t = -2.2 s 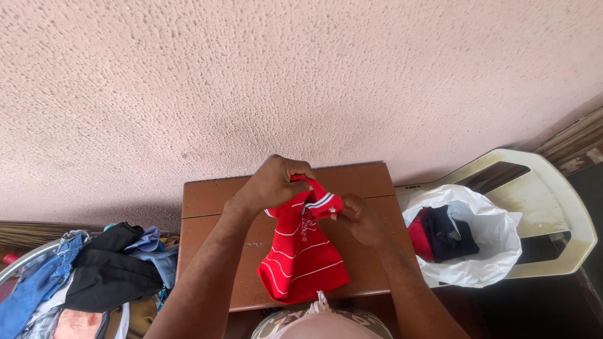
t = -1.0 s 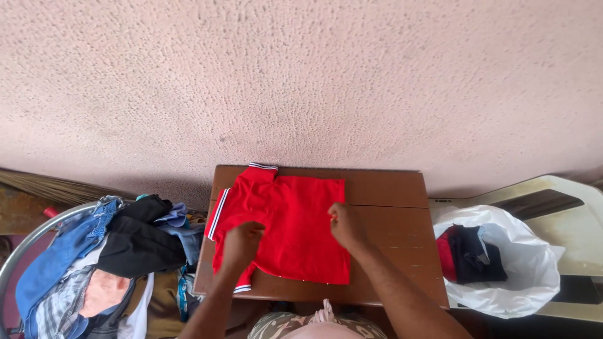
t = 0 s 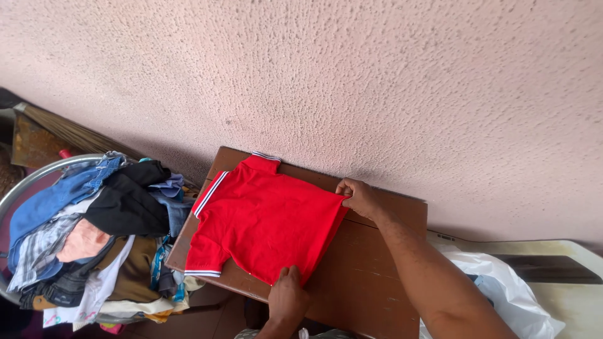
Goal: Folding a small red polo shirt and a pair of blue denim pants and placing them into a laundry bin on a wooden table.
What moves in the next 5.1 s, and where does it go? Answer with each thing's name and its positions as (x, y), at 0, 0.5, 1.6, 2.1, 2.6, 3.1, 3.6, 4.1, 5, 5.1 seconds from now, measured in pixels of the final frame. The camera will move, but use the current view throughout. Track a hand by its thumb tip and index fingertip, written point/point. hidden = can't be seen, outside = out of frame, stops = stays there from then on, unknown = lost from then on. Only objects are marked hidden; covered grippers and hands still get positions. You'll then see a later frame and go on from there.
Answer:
small red polo shirt: (269, 222) (275, 226) (290, 226) (293, 241) (298, 229) (297, 229) (296, 225) (293, 222) (304, 219) (306, 217)
left hand: (299, 289)/(298, 277) (302, 294)/(302, 285) (224, 264)/(203, 264) (213, 280)/(210, 279) (238, 209)/(240, 210) (251, 209)/(264, 194) (234, 251)/(244, 244) (234, 231)/(245, 222) (268, 167)/(267, 163) (267, 167)/(269, 158)
right hand: (342, 202)/(341, 195) (352, 204)/(355, 199) (333, 286)/(346, 289) (352, 304)/(360, 302) (367, 267)/(367, 266) (295, 269)/(296, 256) (274, 258)/(268, 240) (290, 257)/(283, 239) (371, 206)/(372, 201) (374, 202)/(374, 200)

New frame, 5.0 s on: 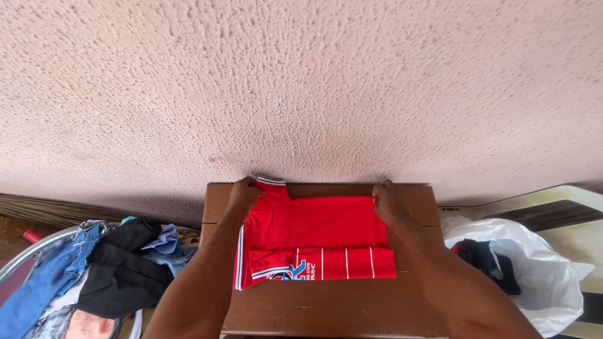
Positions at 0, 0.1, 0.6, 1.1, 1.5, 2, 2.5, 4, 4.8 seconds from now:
small red polo shirt: (316, 235) (317, 234) (314, 248) (320, 248) (323, 247) (310, 249) (313, 251) (281, 257) (271, 247)
left hand: (261, 193)/(259, 189) (261, 195)/(261, 185) (256, 253)/(261, 246) (262, 239)/(260, 224) (281, 259)/(274, 230) (286, 267)/(272, 233) (284, 267)/(272, 233) (244, 277)/(236, 255) (233, 300)/(225, 273)
right hand: (377, 202)/(377, 197) (379, 198)/(379, 196) (384, 250)/(377, 239) (281, 246)/(278, 223) (290, 247)/(282, 230) (353, 242)/(356, 217) (372, 242)/(377, 234) (305, 244)/(308, 225) (271, 250)/(272, 235)

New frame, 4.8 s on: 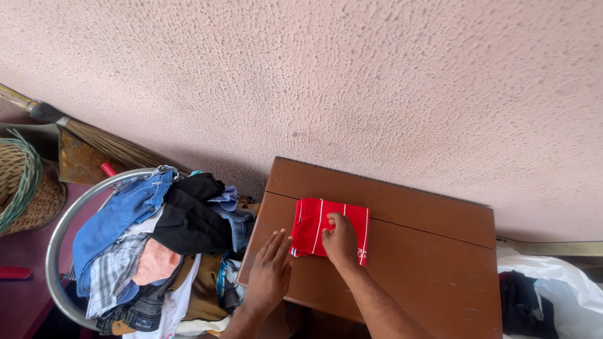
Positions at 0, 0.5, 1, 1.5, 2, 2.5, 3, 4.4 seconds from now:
small red polo shirt: (322, 229) (331, 232) (317, 217) (308, 221) (314, 219) (357, 242) (384, 257) (555, 322)
left hand: (288, 263)/(287, 237) (329, 259)/(317, 222) (312, 215)/(318, 216) (296, 240)/(285, 218) (310, 232)/(297, 221) (327, 233)/(311, 226) (372, 248)/(370, 235) (435, 282)/(431, 275)
right hand: (322, 232)/(326, 218) (354, 240)/(372, 232) (320, 225)/(331, 212) (313, 236)/(314, 209) (307, 276)/(314, 226) (377, 242)/(371, 233) (410, 263)/(402, 252) outside/(591, 337)

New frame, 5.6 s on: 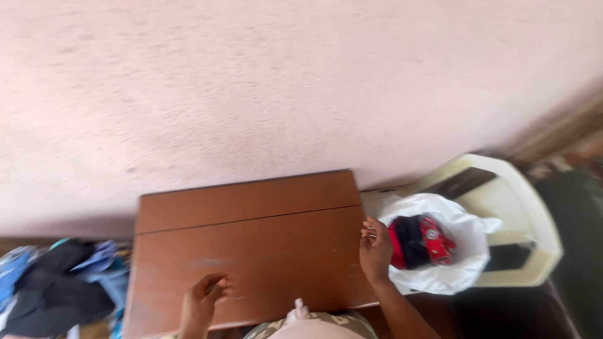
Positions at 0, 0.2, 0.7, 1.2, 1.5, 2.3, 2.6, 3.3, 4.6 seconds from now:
blue denim pants: (11, 268) (11, 268) (11, 268) outside outside (102, 249) (171, 254) (215, 233) (211, 252)
left hand: (221, 281)/(225, 276) (166, 300)/(172, 295) outside (2, 301)/outside outside (110, 238)/(97, 217) (217, 261)/(205, 230) (254, 308)/(246, 301) (138, 215)/(139, 225)
right hand: (365, 234)/(369, 218) (308, 249)/(306, 236) (285, 255)/(280, 249) (291, 264)/(289, 257) (281, 266)/(281, 260) (145, 282)/(130, 268) (236, 261)/(231, 247) (192, 197)/(184, 207) (272, 238)/(267, 240)

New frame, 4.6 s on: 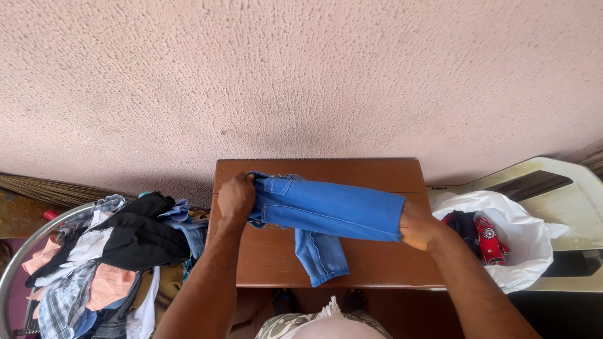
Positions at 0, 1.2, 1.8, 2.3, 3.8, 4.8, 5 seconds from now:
blue denim pants: (320, 212) (295, 199) (322, 217) (342, 229) (361, 182) (363, 203) (354, 215)
left hand: (252, 172)/(248, 182) (280, 222)/(265, 218) (306, 215)/(294, 206) (268, 215)/(267, 208) (335, 200)/(335, 198) (393, 248)/(374, 256) (335, 181)/(324, 187)
right hand: (378, 207)/(368, 209) (343, 219)/(342, 212) (354, 241)/(344, 232) (409, 221)/(396, 216) (336, 186)/(338, 182) (344, 185)/(329, 154) (329, 189)/(321, 173)

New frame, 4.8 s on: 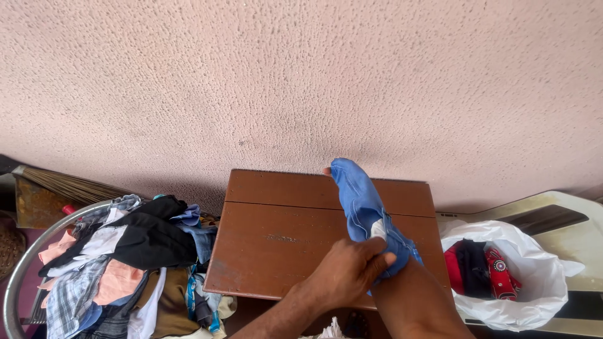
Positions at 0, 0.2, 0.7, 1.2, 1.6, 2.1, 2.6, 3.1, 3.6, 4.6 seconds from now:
blue denim pants: (367, 212) (358, 226) (323, 201) (356, 151) (345, 226) (336, 238) (329, 239) (323, 242) (324, 247) (338, 256)
left hand: (395, 259)/(375, 266) (342, 190)/(331, 196) (243, 161)/(242, 172) (263, 123)/(270, 121) (280, 242)/(283, 236) (295, 252)/(283, 250) (278, 247)/(281, 242) (290, 238)/(287, 238) (278, 225)/(276, 231) (311, 228)/(310, 225)
right hand: (350, 195)/(338, 164) (335, 199)/(328, 183) (411, 201)/(409, 205) (478, 162)/(484, 162) (431, 254)/(439, 256) (323, 238)/(322, 232) (298, 228)/(283, 229) (295, 223)/(271, 218) (294, 220)/(297, 217) (313, 221)/(315, 217)

